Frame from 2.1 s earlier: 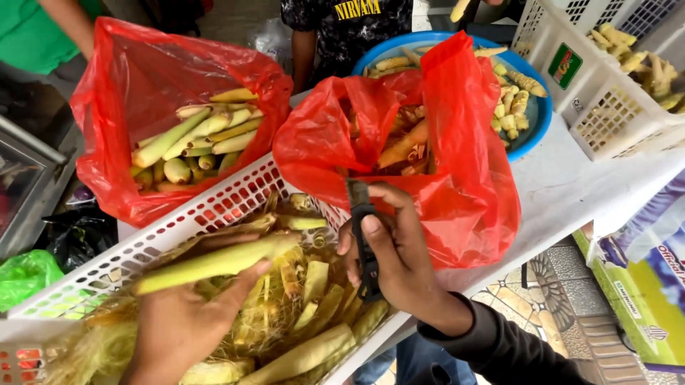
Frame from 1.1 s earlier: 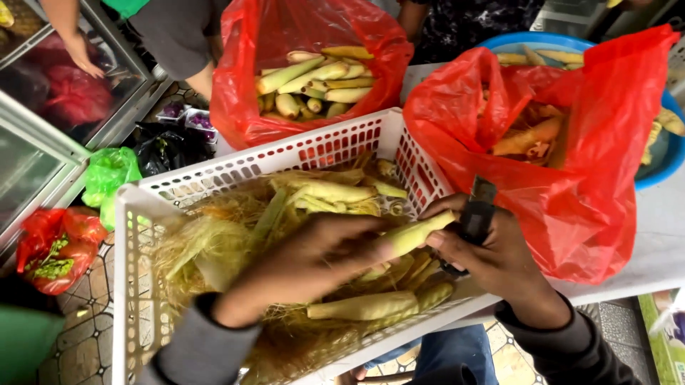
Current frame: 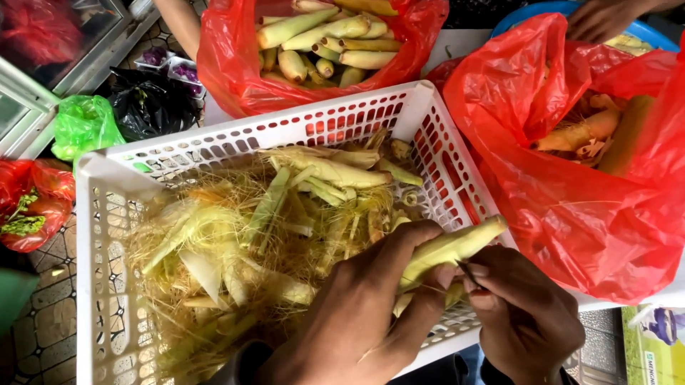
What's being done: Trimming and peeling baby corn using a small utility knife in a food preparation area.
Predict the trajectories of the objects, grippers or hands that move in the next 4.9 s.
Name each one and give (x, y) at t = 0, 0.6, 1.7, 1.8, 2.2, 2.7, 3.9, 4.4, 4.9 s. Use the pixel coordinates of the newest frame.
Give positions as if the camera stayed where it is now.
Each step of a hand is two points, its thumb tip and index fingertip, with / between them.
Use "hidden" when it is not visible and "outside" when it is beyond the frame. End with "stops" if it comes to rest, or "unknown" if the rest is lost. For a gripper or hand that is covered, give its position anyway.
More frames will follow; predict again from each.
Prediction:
black utility knife: (476, 280) (466, 271) (477, 267) (478, 265) (481, 271) (474, 267) (468, 264) stops
left hand: (447, 280)/(447, 235) (437, 273)/(430, 236) (451, 278)/(440, 230) (451, 276)/(444, 233) (451, 279)/(444, 230) (449, 273)/(437, 229) (437, 267)/(435, 220) (434, 266)/(434, 227) (442, 268)/(438, 239)
right hand: (474, 296)/(478, 272) (471, 286)/(475, 269) (480, 281)/(482, 264) (481, 280)/(485, 263) (483, 285)/(487, 269) (478, 280)/(481, 264) (467, 275)/(473, 261) (463, 276)/(470, 262) (468, 279)/(473, 264)

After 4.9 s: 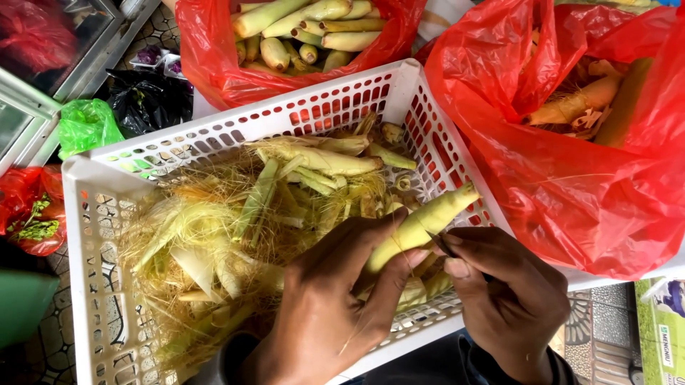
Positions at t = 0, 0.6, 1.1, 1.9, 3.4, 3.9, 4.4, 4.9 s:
black utility knife: (449, 250) (447, 253) (446, 254) (446, 251) (438, 253) (433, 249) (430, 249) (487, 253)
left hand: (415, 255)/(410, 225) (417, 257)/(413, 226) (417, 258)/(408, 221) (410, 247)/(407, 205) (409, 247)/(401, 210) (402, 247)/(398, 205) (397, 245)/(399, 199) (403, 251)/(397, 213)
right hand: (450, 264)/(455, 249) (451, 265)/(457, 253) (449, 266)/(454, 251) (448, 262)/(450, 239) (443, 262)/(445, 241) (444, 262)/(436, 239) (434, 259)/(435, 239) (495, 260)/(478, 232)

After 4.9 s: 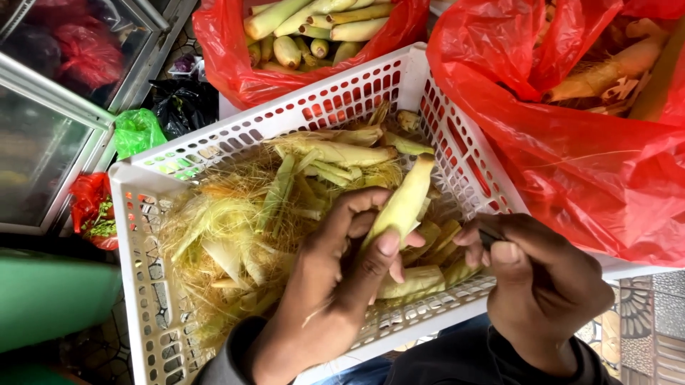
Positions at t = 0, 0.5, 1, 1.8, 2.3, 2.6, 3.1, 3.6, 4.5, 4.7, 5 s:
baby corn ear in pale green husk: (398, 214) (405, 227) (403, 238) (405, 231) (410, 225) (417, 217) (385, 206) (346, 222) stops
black utility knife: (492, 241) (445, 245) (446, 250) (447, 244) (457, 242) (458, 240) (482, 246) (419, 244) (395, 254) stops
left hand: (395, 241)/(397, 203) (405, 253)/(411, 218) (413, 264)/(404, 228) (399, 251)/(387, 232) (412, 249)/(399, 233) (419, 247)/(411, 227) (393, 235)/(391, 184) (345, 248)/(360, 176) (353, 250)/(355, 183) stops
right hand: (498, 248)/(484, 219) (448, 252)/(449, 234) (448, 261)/(452, 241) (443, 254)/(451, 236) (454, 251)/(463, 234) (456, 245)/(463, 230) (481, 255)/(477, 230) (436, 252)/(429, 228) (415, 258)/(393, 235) (419, 251)/(399, 234) (417, 255)/(396, 244)

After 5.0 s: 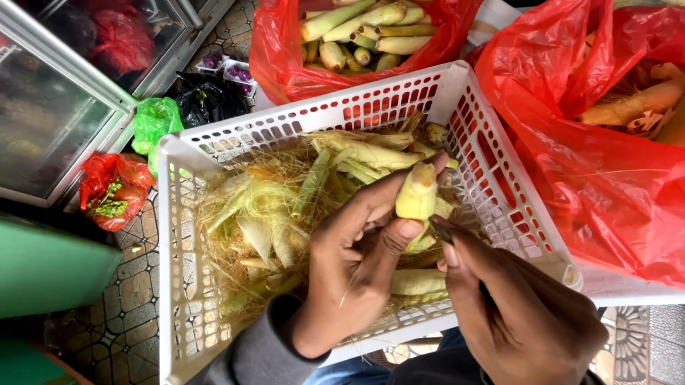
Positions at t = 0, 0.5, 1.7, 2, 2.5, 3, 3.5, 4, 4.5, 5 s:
baby corn ear in pale green husk: (416, 200) (367, 190) (445, 206) (432, 202) (426, 202) (419, 209) (426, 202) (424, 210) (418, 208) (426, 209)
black utility knife: (445, 234) (418, 245) (517, 209) (501, 218) (494, 220) (496, 214) (494, 214) (500, 211) (496, 216) (503, 208)
left hand: (421, 223)/(423, 166) (368, 213)/(365, 149) (427, 234)/(424, 186) (424, 222)/(408, 198) (421, 233)/(401, 198) (419, 225)/(407, 181) (401, 214)/(395, 203) (417, 223)/(408, 213) (345, 227)/(381, 205) (390, 205)/(398, 207)
right hand: (467, 240)/(450, 227) (422, 264)/(420, 244) (464, 207)/(474, 175) (448, 207)/(443, 193) (439, 207)/(448, 190) (450, 198)/(434, 187) (446, 209)/(432, 175) (466, 206)/(444, 166) (444, 203)/(441, 182) (461, 196)/(469, 182)

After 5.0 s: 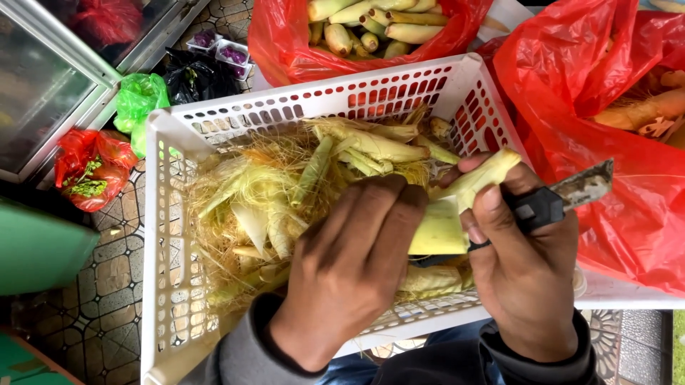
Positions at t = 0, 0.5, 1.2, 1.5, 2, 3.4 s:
baby corn ear in pale green husk: (449, 206) (455, 214) (461, 210) (463, 205) (448, 200) (461, 199)
black utility knife: (532, 210) (529, 204) (601, 235) (538, 232) (504, 220) (532, 223)
left hand: (411, 200)/(421, 203) (434, 223)/(441, 212) (438, 228)/(444, 208) (441, 249)/(473, 232) (439, 260)/(465, 220) (450, 250)/(464, 228)
right hand: (486, 195)/(497, 180) (493, 192)/(477, 166) (664, 236)/(647, 206) (544, 235)/(574, 240) (499, 215)/(517, 223) (562, 206)/(563, 186)

